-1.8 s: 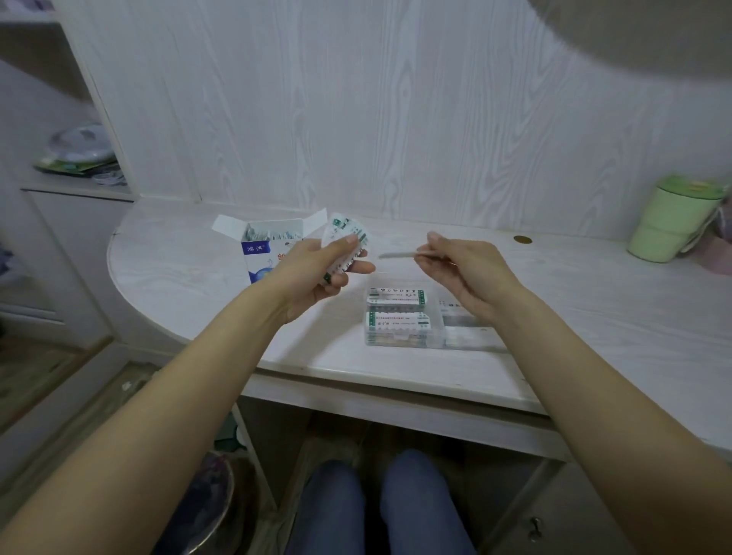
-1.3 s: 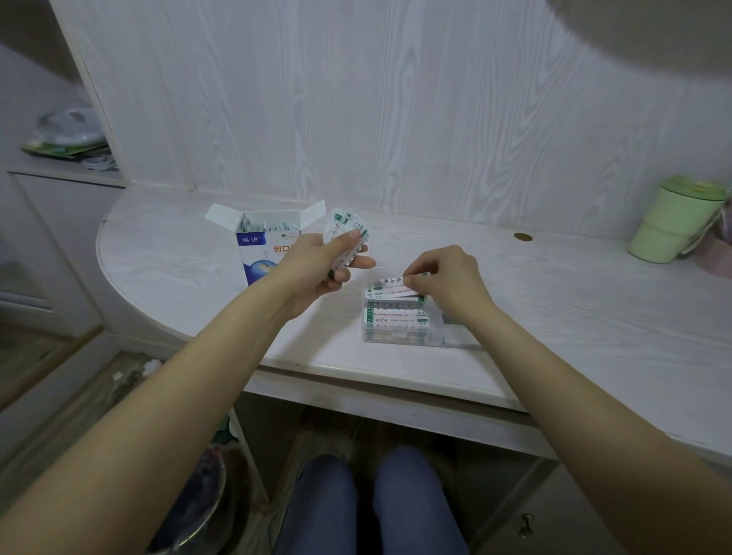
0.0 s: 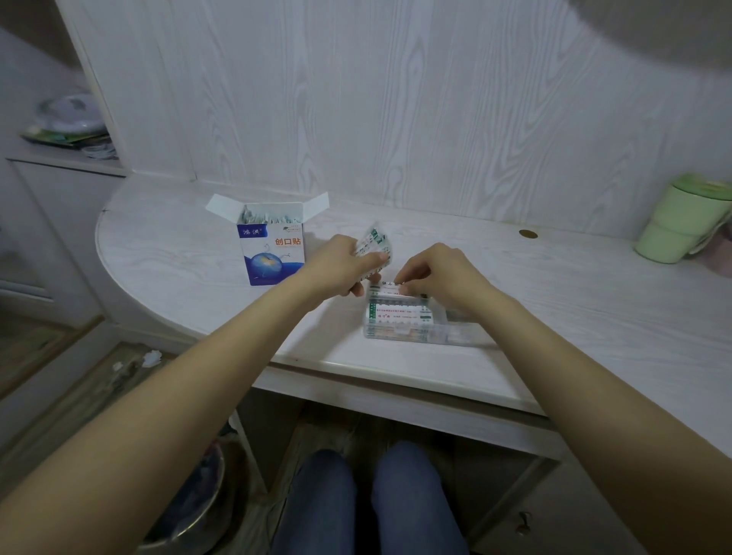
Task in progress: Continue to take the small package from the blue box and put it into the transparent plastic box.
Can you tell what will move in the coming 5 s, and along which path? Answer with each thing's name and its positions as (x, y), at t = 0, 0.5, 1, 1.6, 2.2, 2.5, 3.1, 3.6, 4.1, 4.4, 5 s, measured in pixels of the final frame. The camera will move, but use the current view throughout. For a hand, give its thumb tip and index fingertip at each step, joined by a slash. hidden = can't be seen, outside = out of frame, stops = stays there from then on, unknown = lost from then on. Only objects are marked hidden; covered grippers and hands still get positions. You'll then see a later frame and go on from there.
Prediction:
bunch of wrapped bandages: (373, 248) (376, 229) (414, 226) (423, 226) (425, 229) (421, 231) (420, 225) (431, 203) (467, 156) (462, 157) (445, 147)
white and green wrapped bandage: hidden hidden (428, 263) (455, 267) (479, 295) (470, 304) (464, 305) (471, 300) stops
white and green wrapped bandage: hidden hidden hidden hidden hidden hidden hidden hidden (482, 184) (483, 189) (460, 180)
left hand: (385, 249)/(377, 259) (397, 234)/(391, 231) (436, 246)/(428, 233) (455, 248)/(442, 237) (449, 253)/(437, 241) (445, 255)/(433, 242) (441, 253)/(432, 240) (451, 230)/(444, 216) (489, 159)/(498, 175) (497, 165)/(492, 174) (475, 154)/(476, 165)
right hand: (400, 288)/(395, 282) (410, 231)/(403, 231) (451, 256)/(449, 238) (474, 257)/(471, 247) (497, 287)/(493, 284) (488, 293)/(483, 294) (472, 292)/(465, 293) (474, 259)/(469, 256) (496, 174)/(500, 168) (495, 174)/(497, 167) (464, 170)/(466, 160)

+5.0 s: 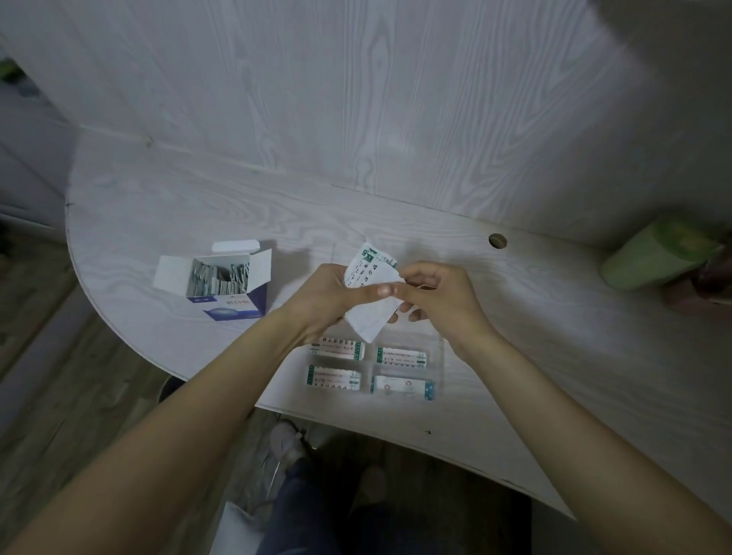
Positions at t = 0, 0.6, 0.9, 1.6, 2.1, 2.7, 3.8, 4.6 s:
bunch of wrapped bandages: (368, 268) (361, 267) (353, 259) (362, 253) (355, 274) (353, 278) (350, 277) (350, 269)
white and green wrapped bandage: (376, 312) (395, 276) (390, 276) (407, 290) (410, 312) (396, 328) stops
left hand: (394, 288)/(399, 286) (384, 268)/(392, 284) (376, 272)/(376, 278) (381, 279)/(377, 273) (368, 297)/(362, 288) (363, 303)/(360, 296) (365, 301)/(362, 299) (364, 272)/(367, 275)
right hand: (387, 288)/(389, 282) (407, 266)/(414, 263) (406, 268)/(401, 271) (412, 292)/(403, 275) (418, 309)/(410, 300) (423, 328)/(406, 326) (397, 307)/(383, 307) (402, 283)/(402, 275)

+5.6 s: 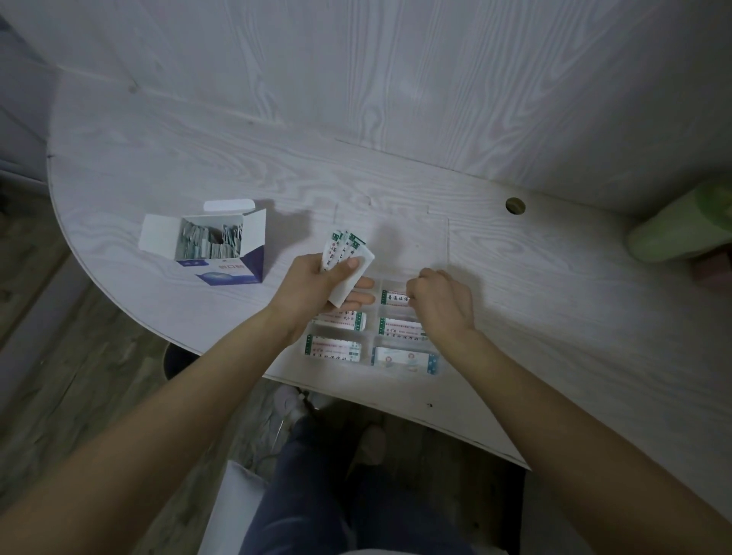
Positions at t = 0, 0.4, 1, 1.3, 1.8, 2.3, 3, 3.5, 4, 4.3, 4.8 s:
bunch of wrapped bandages: (347, 260) (348, 262) (358, 247) (368, 236) (371, 246) (378, 253) (379, 249) (386, 244) (380, 241) (381, 247) (359, 242)
white and green wrapped bandage: hidden hidden (367, 277) (388, 265) (418, 293) (407, 298) (402, 299) (412, 300) (412, 300) (412, 300) hidden
white and green wrapped bandage: hidden hidden hidden hidden hidden hidden hidden (392, 276) (401, 272) (408, 274) (407, 293)
left hand: (358, 259)/(360, 259) (361, 262)/(363, 262) (378, 258)/(379, 255) (385, 248)/(389, 248) (381, 249)/(383, 248) (389, 257)/(390, 256) (390, 251)/(392, 251) (395, 247)/(405, 262) (402, 256)/(400, 257) (400, 274)/(394, 262) (376, 263)/(367, 252)
right hand: (428, 300)/(415, 299) (425, 297)/(412, 297) (387, 260)/(382, 242) (414, 256)/(413, 248) (433, 286)/(433, 275) (427, 287)/(420, 286) (427, 293)/(418, 299) (412, 262)/(417, 255) (414, 262)/(419, 254) (424, 262)/(426, 261) (422, 285)/(418, 284)

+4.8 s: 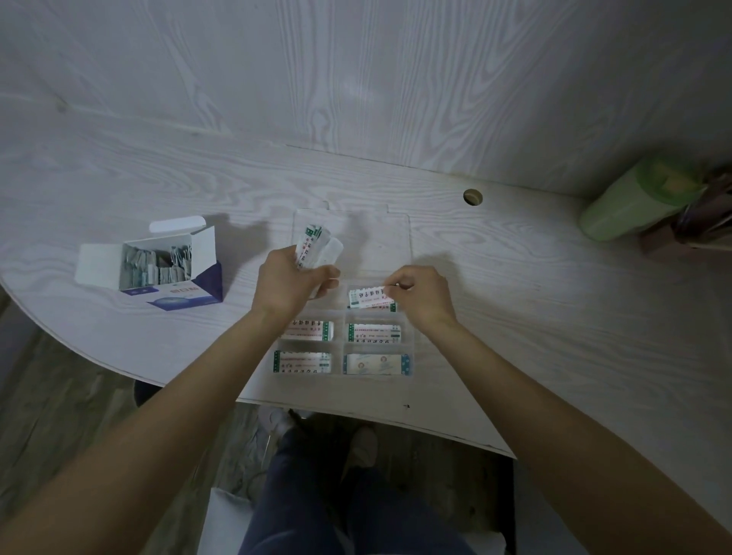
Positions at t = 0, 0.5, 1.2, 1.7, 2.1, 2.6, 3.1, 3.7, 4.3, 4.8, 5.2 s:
bunch of wrapped bandages: (317, 251) (316, 251) (334, 256) (330, 248) (322, 252) (318, 245) (303, 249) (322, 250) (318, 251) (332, 249) (338, 245)
white and green wrapped bandage: hidden hidden (346, 277) (344, 286) (356, 275) (364, 283) (376, 295) (363, 301) (362, 301) (377, 305) (377, 305)
left hand: (336, 271)/(326, 259) (340, 273)/(330, 261) (364, 280)/(363, 265) (351, 261)/(348, 259) (343, 257)/(344, 261) (334, 247)/(336, 246) (312, 251)/(315, 251) (335, 249)/(340, 252) (333, 249)/(336, 251) (357, 259)/(359, 262) (356, 256)/(360, 259)
right hand: (387, 286)/(382, 286) (391, 294)/(387, 301) (355, 258)/(357, 258) (359, 271)/(359, 264) (374, 269)/(378, 267) (377, 274)/(375, 271) (390, 285)/(383, 280) (390, 294)/(379, 300) (382, 297)/(375, 304) (355, 262)/(354, 259) (360, 261)/(357, 255)

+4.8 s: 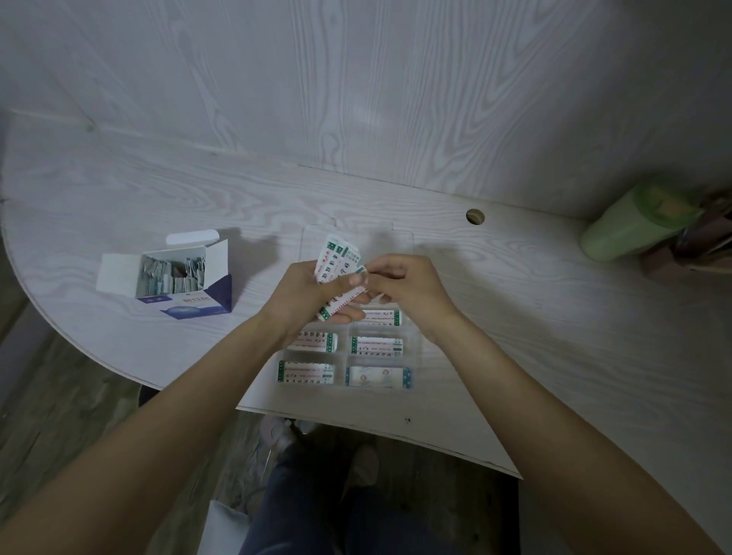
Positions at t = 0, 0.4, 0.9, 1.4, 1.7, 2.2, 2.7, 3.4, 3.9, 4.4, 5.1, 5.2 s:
bunch of wrapped bandages: (337, 263) (344, 259) (348, 263) (343, 264) (328, 262) (325, 261) (322, 263) (338, 265) (347, 257) (331, 256) (362, 279) (365, 282)
white and green wrapped bandage: (342, 300) (347, 297) (355, 299) (368, 288) (383, 296) (373, 315) (370, 316) (378, 316) (378, 316) hidden hidden hidden
white and green wrapped bandage: hidden hidden hidden hidden hidden hidden hidden hidden (369, 265) (380, 312) (370, 316) (373, 316)
left hand: (361, 273)/(363, 276) (360, 270)/(364, 273) (367, 275)/(369, 279) (362, 289)/(362, 282) (347, 280)/(347, 278) (345, 274)/(347, 275) (342, 276)/(344, 277) (357, 280)/(353, 282) (358, 252)/(369, 272) (337, 251)/(351, 271) (371, 277)/(369, 299) (372, 281)/(370, 301)
right hand: (359, 275)/(358, 273) (364, 275)/(361, 270) (371, 276)/(368, 270) (384, 277)/(381, 264) (401, 290)/(399, 288) (392, 304)/(388, 307) (401, 311)/(386, 314) (369, 269)/(362, 261) (384, 257)/(380, 256) (386, 307)/(384, 300) (384, 303)/(386, 306) (397, 299)/(394, 307)

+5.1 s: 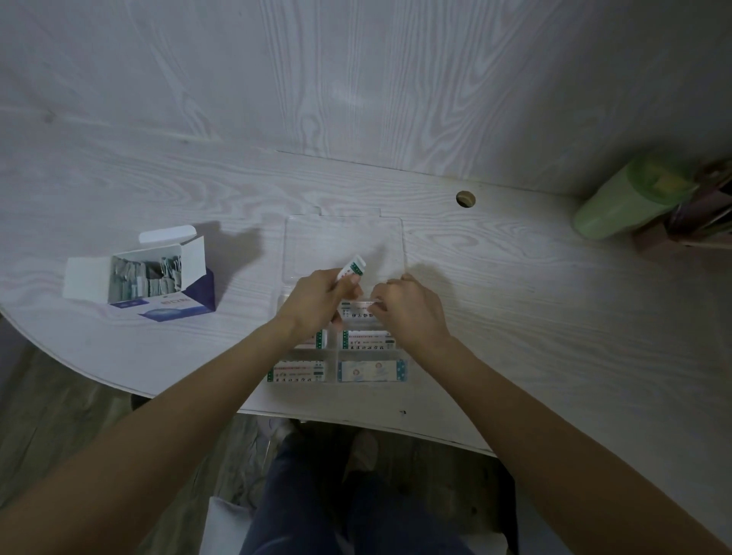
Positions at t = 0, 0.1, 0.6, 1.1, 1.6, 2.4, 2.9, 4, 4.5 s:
bunch of wrapped bandages: (350, 271) (354, 275) (355, 277) (348, 266) (348, 260) (344, 257) (336, 251) (321, 263) (345, 268)
white and green wrapped bandage: hidden hidden hidden hidden (353, 293) (365, 279) (360, 278) (365, 304) (362, 308)
left hand: (359, 269)/(358, 292) (361, 273)/(360, 294) (362, 277)/(357, 296) (366, 275)/(371, 284) (361, 273)/(369, 278) (368, 281)/(371, 277) (359, 285)/(355, 277) (321, 263)/(330, 280) (344, 268)/(348, 287)
right hand: (375, 295)/(377, 298) (388, 291)/(385, 298) (407, 299)/(394, 310) (363, 266)/(364, 265) (371, 272)/(371, 261) (376, 266)/(384, 269) (374, 276)/(372, 248) (374, 293)/(373, 293) (378, 293)/(375, 298)

